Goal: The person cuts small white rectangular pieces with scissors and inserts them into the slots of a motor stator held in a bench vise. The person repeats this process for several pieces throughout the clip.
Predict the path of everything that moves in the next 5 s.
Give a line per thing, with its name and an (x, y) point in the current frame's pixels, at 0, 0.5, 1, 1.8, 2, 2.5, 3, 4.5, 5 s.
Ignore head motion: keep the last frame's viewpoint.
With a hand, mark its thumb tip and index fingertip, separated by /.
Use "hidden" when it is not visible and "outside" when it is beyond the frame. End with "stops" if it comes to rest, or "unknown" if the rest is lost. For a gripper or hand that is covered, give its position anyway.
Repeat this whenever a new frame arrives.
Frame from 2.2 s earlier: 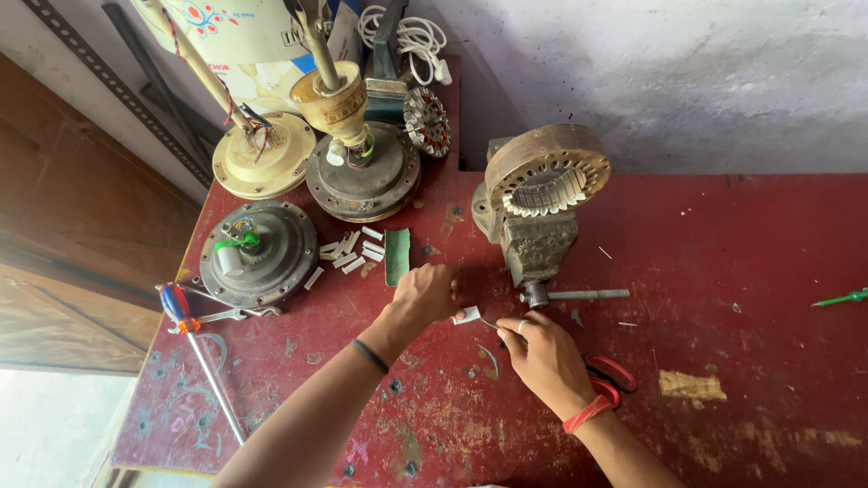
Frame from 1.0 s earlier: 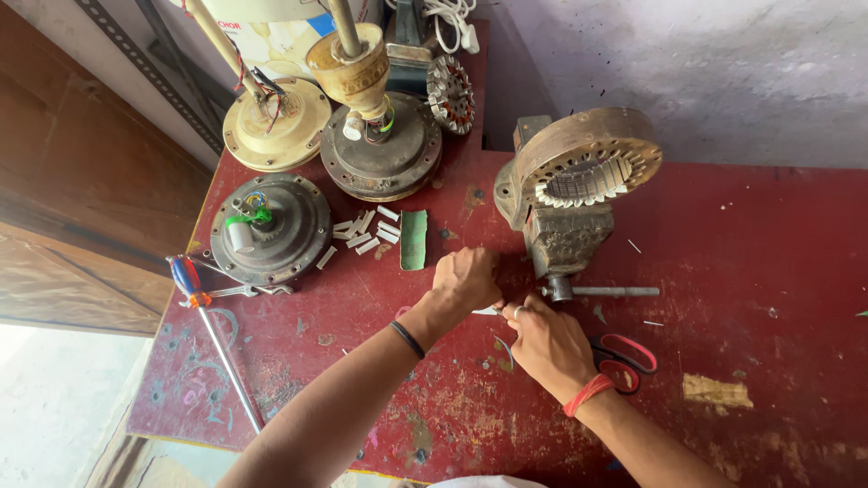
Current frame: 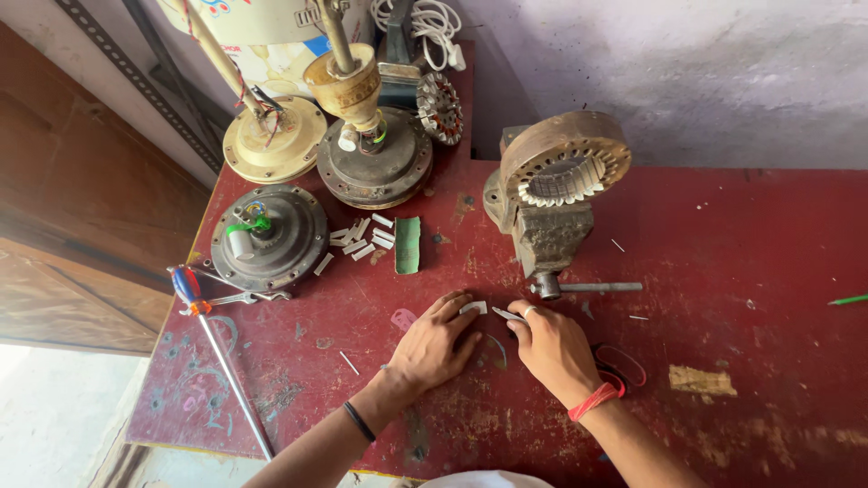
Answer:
left hand: (477, 334)/(477, 307) (483, 347)/(480, 312) (478, 339)/(479, 311) (479, 346)/(481, 314) (482, 345)/(483, 317) (488, 331)/(483, 318) (486, 333)/(483, 320) (481, 311)/(450, 273) (477, 311)/(468, 278)
right hand: (514, 320)/(514, 313) (506, 315)/(507, 310) (500, 310)/(509, 312) (497, 311)/(512, 321) (496, 312)/(508, 316) (506, 317)/(504, 304) (497, 315)/(510, 322) (516, 331)/(507, 320) (515, 351)/(502, 321)

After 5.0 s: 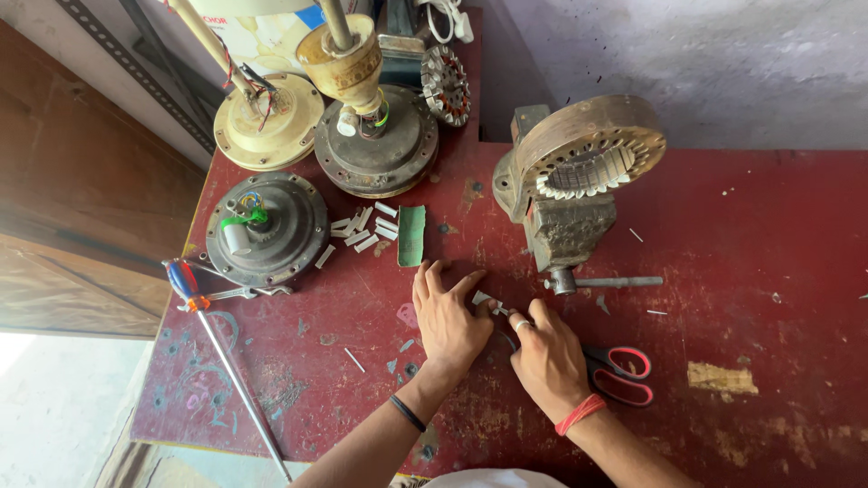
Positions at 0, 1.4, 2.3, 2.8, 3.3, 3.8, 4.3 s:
red and black handled scissors: (583, 355) outside (587, 344) (590, 379) (595, 369) (645, 375) (782, 461)
left hand: (491, 305)/(482, 270) (498, 307)/(479, 281) (490, 319)/(498, 292) (490, 319)/(498, 294) (490, 322)/(497, 293) (490, 315)/(495, 288) (641, 425)/(646, 409)
right hand: (530, 346)/(517, 315) (536, 336)/(532, 318) (525, 318)/(509, 296) (530, 327)/(513, 313) (526, 315)/(509, 297) (536, 327)/(526, 314) (546, 346)/(543, 333)

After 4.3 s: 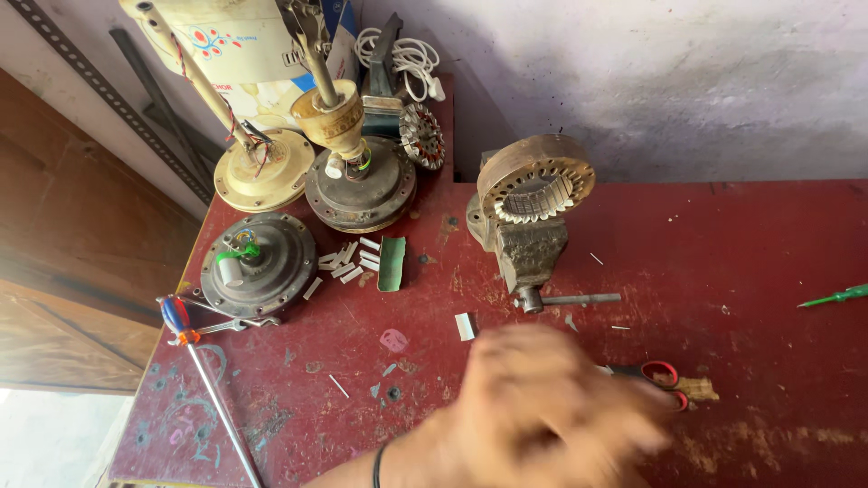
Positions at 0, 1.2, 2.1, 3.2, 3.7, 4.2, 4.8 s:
small white insulation paper piece: (465, 325) (459, 329) (496, 296) (505, 273) (587, 223) (584, 204) (582, 204)
left hand: (575, 402)/(580, 389) (622, 428)/(679, 427) (483, 293)/(486, 286) (495, 268)/(497, 276) (472, 265)/(474, 283) (465, 294)/(462, 298) (468, 294)/(463, 300)
right hand: (522, 363)/(519, 350) (470, 340)/(465, 333) (505, 300)/(501, 285) (518, 289)/(513, 266) (589, 231)/(594, 223) (587, 214)/(590, 208) (584, 215)/(586, 207)

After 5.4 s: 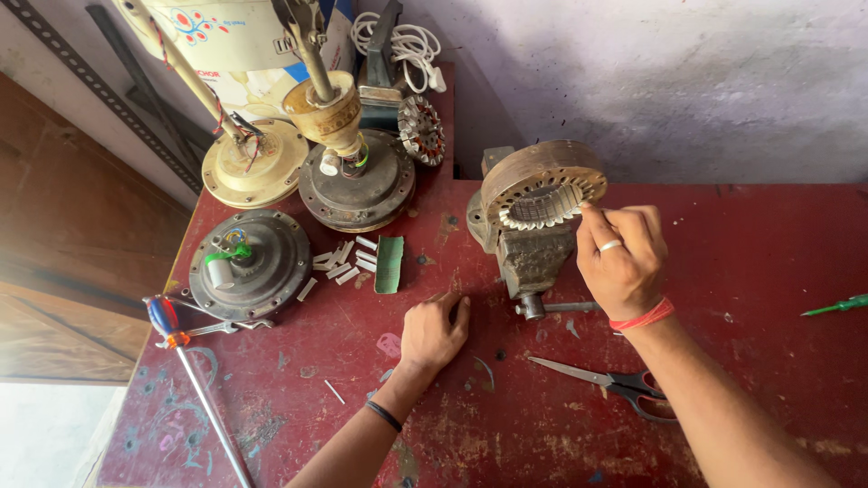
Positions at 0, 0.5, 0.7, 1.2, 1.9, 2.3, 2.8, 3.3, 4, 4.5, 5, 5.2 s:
red and black handled scissors: (609, 381) (609, 381) (609, 381) (609, 381) (609, 381) (609, 381) (609, 381) (609, 381) (613, 387) (617, 388) (615, 378) (618, 362)
small white insulation paper piece: (347, 275) (347, 275) (347, 275) (347, 275) (347, 275) (347, 275) (347, 275) (347, 275) (347, 275) (357, 283) (392, 320) (442, 326)
left hand: (465, 300)/(459, 306) (467, 300)/(460, 306) (466, 299)/(458, 308) (467, 300)/(459, 307) (466, 298)/(458, 307) (465, 298)/(458, 306) (465, 298)/(458, 303) (464, 302)/(459, 306) (348, 299)/(335, 267) (364, 303)/(361, 280) (393, 323)/(402, 315) (440, 328)/(446, 320)
right hand: (585, 212)/(583, 203) (588, 216)/(584, 207) (584, 213)/(582, 203) (602, 232)/(608, 210) (590, 211)/(607, 174) (580, 212)/(599, 160) (577, 213)/(587, 146) (584, 218)/(593, 163) (561, 381)/(555, 356) (560, 369)/(551, 355) (569, 365)/(556, 336) (566, 363)/(553, 338)

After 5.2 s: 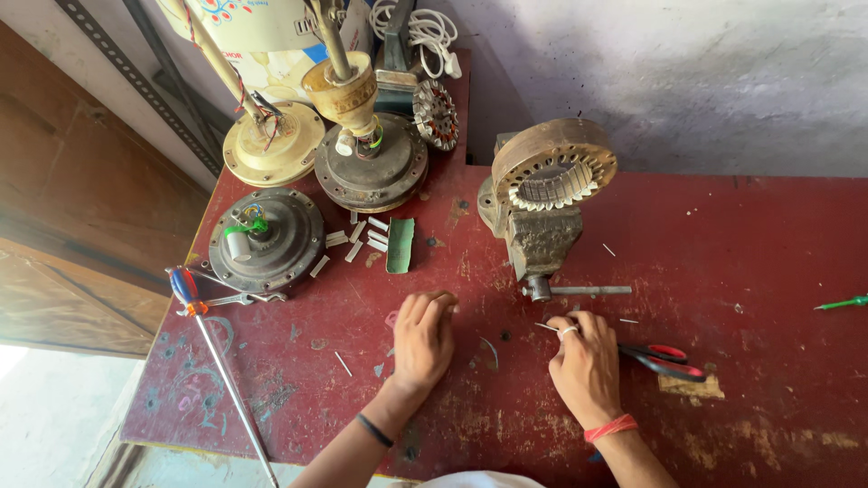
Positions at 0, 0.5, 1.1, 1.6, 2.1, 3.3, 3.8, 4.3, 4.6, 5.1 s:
red and black handled scissors: (623, 350) (583, 363) (572, 359) (569, 366) (566, 370) (574, 363) (570, 357) stops
small white insulation paper piece: (448, 306) (479, 312) (486, 310) (487, 316) (489, 318) (485, 318) stops
left hand: (446, 309)/(451, 302) (468, 311)/(471, 301) (473, 313)/(476, 305) (466, 320)/(477, 312) (494, 312)/(479, 293) (483, 353)/(485, 315) (482, 356)/(484, 319) (484, 351)/(483, 320) stops
right hand: (570, 351)/(558, 326) (529, 338)/(521, 328) (507, 324)/(508, 317) (511, 336)/(506, 324) (509, 340)/(501, 321) (509, 330)/(513, 326) (507, 330)/(506, 322) (511, 350)/(500, 325) (510, 349)/(497, 324) (514, 345)/(503, 319)

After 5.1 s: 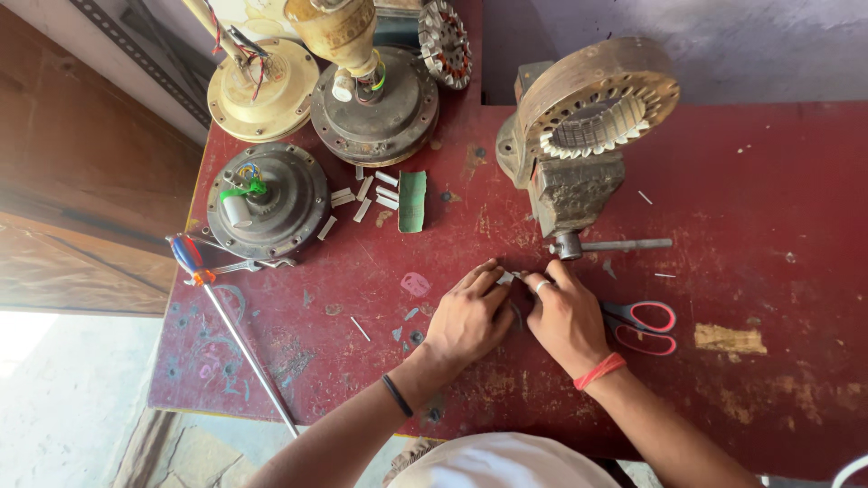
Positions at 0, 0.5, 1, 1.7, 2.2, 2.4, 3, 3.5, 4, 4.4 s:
left hand: (509, 306)/(509, 280) (499, 298)/(505, 279) (493, 279)/(501, 272) (512, 260)/(494, 243) (515, 265)/(497, 246) (516, 267)/(497, 248) (516, 269)/(493, 245) (517, 268)/(493, 251) (506, 264)/(491, 253) (488, 280)/(497, 261)
right hand: (541, 301)/(528, 274) (540, 302)/(533, 287) (544, 305)/(526, 272) (541, 296)/(527, 270) (538, 299)/(527, 274) (537, 303)/(524, 280) (543, 295)/(528, 273) (542, 300)/(528, 282) (549, 305)/(535, 277) (539, 293)/(543, 289)

